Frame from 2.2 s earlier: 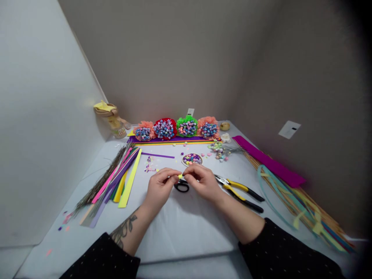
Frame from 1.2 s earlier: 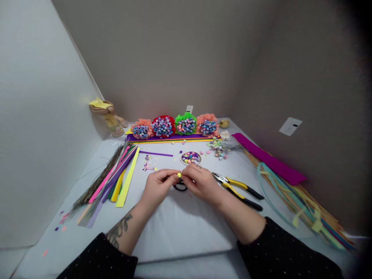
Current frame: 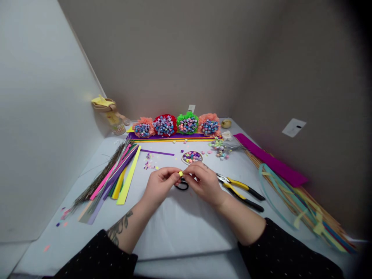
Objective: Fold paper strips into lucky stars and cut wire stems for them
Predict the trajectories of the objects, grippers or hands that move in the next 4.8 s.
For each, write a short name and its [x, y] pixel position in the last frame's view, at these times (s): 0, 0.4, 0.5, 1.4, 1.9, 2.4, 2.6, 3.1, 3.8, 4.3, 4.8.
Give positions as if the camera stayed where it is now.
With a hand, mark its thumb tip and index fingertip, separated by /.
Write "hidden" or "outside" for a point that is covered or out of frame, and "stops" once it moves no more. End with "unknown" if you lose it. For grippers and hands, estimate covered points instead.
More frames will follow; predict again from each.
yellow paper star: [181, 174] [181, 176] [181, 177] [180, 173] [180, 174] [180, 175] [180, 175] [180, 174] [180, 173] [176, 167] [134, 146]
left hand: [180, 174]/[181, 174] [178, 175]/[183, 175] [177, 176]/[184, 176] [179, 173]/[180, 173] [180, 173]/[181, 173] [180, 174]/[181, 173] [180, 175]/[183, 176] [179, 175]/[182, 173] [179, 174]/[180, 172] [177, 171]/[179, 168] [134, 152]/[134, 147]
right hand: [187, 176]/[184, 177] [182, 175]/[184, 179] [182, 176]/[184, 180] [182, 175]/[182, 179] [185, 175]/[182, 180] [185, 175]/[182, 180] [185, 175]/[183, 182] [185, 175]/[185, 181] [184, 175]/[182, 176] [184, 172]/[185, 176] [192, 167]/[190, 168]

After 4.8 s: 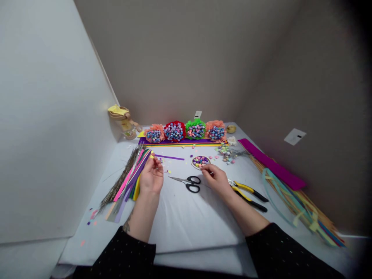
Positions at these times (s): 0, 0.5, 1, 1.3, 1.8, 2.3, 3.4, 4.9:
yellow paper star: [152, 153] [175, 165] [187, 173] [189, 176] [183, 168] [185, 172] [187, 174] [187, 176]
thin wire stem: hidden hidden hidden [205, 196] [196, 182] stops
left hand: [152, 159]/[153, 155] [175, 166]/[176, 163] [188, 175]/[191, 170] [191, 179]/[193, 174] [184, 171]/[183, 167] [185, 172]/[183, 169] [187, 174]/[187, 172] [188, 176]/[188, 174]
right hand: [204, 172]/[202, 173] [218, 187]/[218, 191] [202, 199]/[207, 203] [195, 183]/[196, 183] [191, 174]/[190, 175] [190, 178]/[191, 181] [194, 182]/[195, 182] [192, 183]/[196, 186]

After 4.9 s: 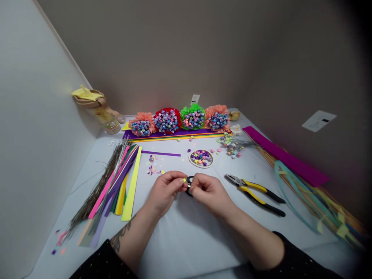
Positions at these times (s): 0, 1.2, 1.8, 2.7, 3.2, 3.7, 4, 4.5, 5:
thin wire stem: [194, 189] [194, 187] [194, 188] [195, 189] [195, 190] [197, 194] [197, 196] [200, 203] [195, 194]
left hand: [185, 181]/[185, 177] [184, 179]/[182, 174] [183, 178]/[182, 174] [184, 180]/[184, 174] [184, 181]/[184, 175] [185, 181]/[182, 168] [186, 181]/[181, 173] [185, 181]/[181, 173] [186, 185]/[180, 178]

